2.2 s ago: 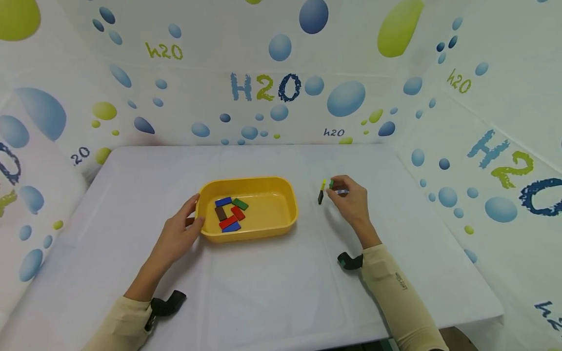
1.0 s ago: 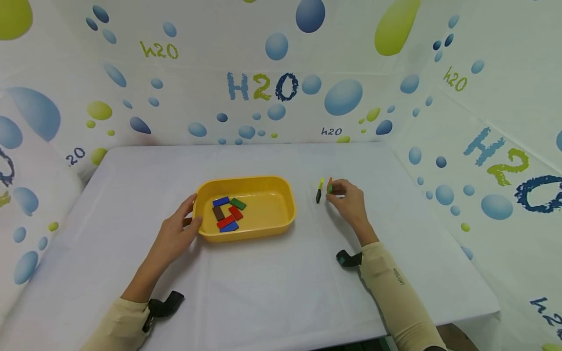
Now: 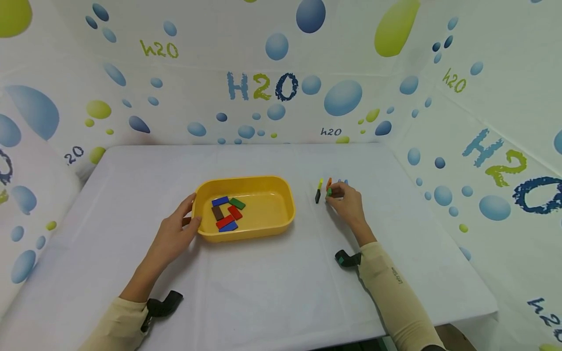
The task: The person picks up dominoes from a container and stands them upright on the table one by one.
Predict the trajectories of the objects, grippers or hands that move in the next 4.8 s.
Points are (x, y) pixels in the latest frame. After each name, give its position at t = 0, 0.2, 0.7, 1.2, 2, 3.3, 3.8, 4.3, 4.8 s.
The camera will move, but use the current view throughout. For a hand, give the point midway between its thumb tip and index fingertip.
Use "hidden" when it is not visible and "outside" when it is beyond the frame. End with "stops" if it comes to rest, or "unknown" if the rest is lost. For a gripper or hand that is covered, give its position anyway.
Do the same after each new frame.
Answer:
right hand: (321, 194) (321, 194) (321, 193) (322, 192) (324, 186) (282, 177) (264, 185) (246, 193) (233, 203)

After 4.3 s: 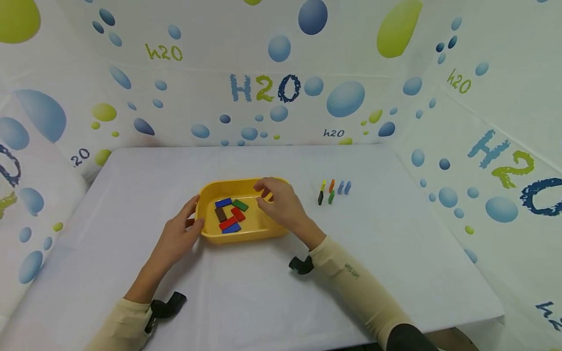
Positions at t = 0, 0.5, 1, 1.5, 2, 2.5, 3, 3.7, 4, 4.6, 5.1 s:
red domino: (238, 214) (238, 214) (238, 214) (237, 212) (240, 214) (242, 215) (241, 213) (241, 210) (241, 209) (240, 202) (240, 195)
right hand: (249, 195) (236, 205) (228, 213) (226, 215) (229, 220) (233, 218) (234, 218) (232, 216) (232, 215) (231, 211) (230, 202)

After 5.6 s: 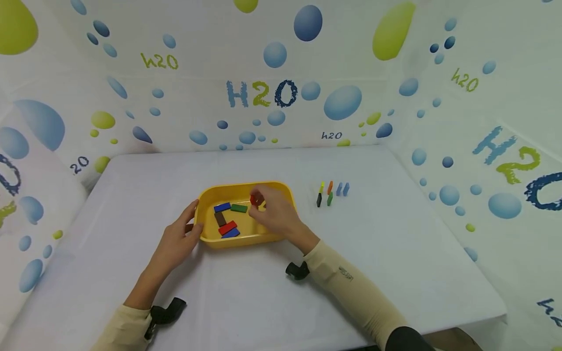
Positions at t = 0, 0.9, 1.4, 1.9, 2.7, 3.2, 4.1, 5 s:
red domino: (255, 200) (270, 204) (286, 204) (296, 202) (311, 201) (314, 201) (330, 200) (337, 202)
right hand: (244, 203) (260, 205) (276, 205) (285, 202) (301, 202) (305, 201) (322, 199) (330, 201)

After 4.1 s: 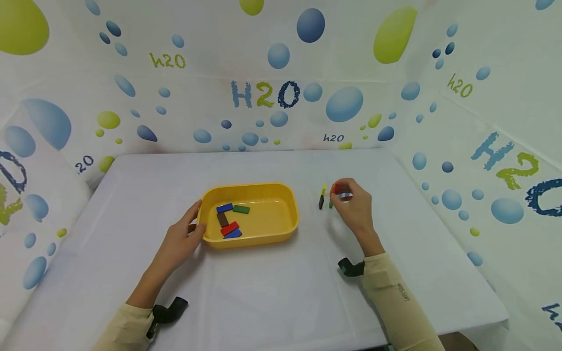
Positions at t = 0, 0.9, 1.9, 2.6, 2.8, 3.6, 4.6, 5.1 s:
right hand: (327, 190) (335, 192) (334, 194) (333, 197) (333, 198) (333, 199) (333, 196) (318, 183)

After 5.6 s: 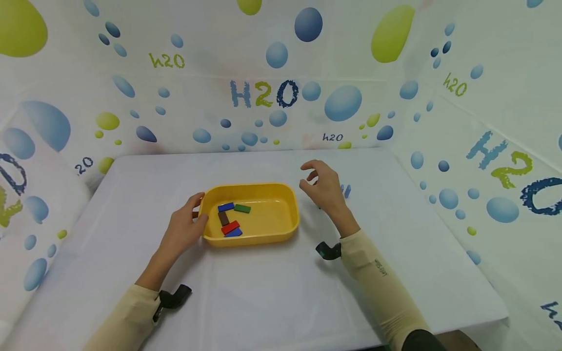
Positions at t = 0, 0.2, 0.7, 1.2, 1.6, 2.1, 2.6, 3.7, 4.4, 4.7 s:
right hand: (296, 175) (291, 175) (284, 181) (274, 189) (261, 197) (238, 200) (230, 205) (233, 214) stops

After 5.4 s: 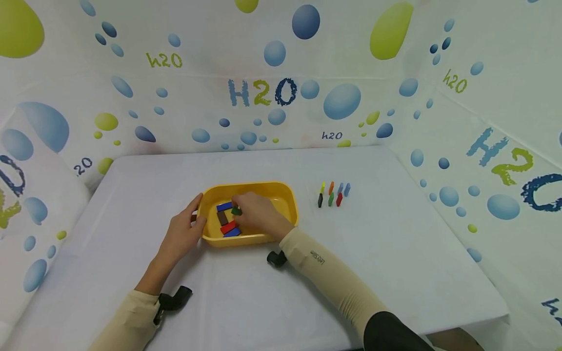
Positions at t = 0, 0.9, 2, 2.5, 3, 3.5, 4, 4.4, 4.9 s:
green domino: (236, 211) (237, 205) (248, 199) (250, 198) (258, 196) (268, 194) (280, 193) (293, 192) (305, 189)
right hand: (228, 214) (229, 208) (239, 202) (240, 200) (248, 199) (258, 198) (271, 196) (283, 195) (295, 192)

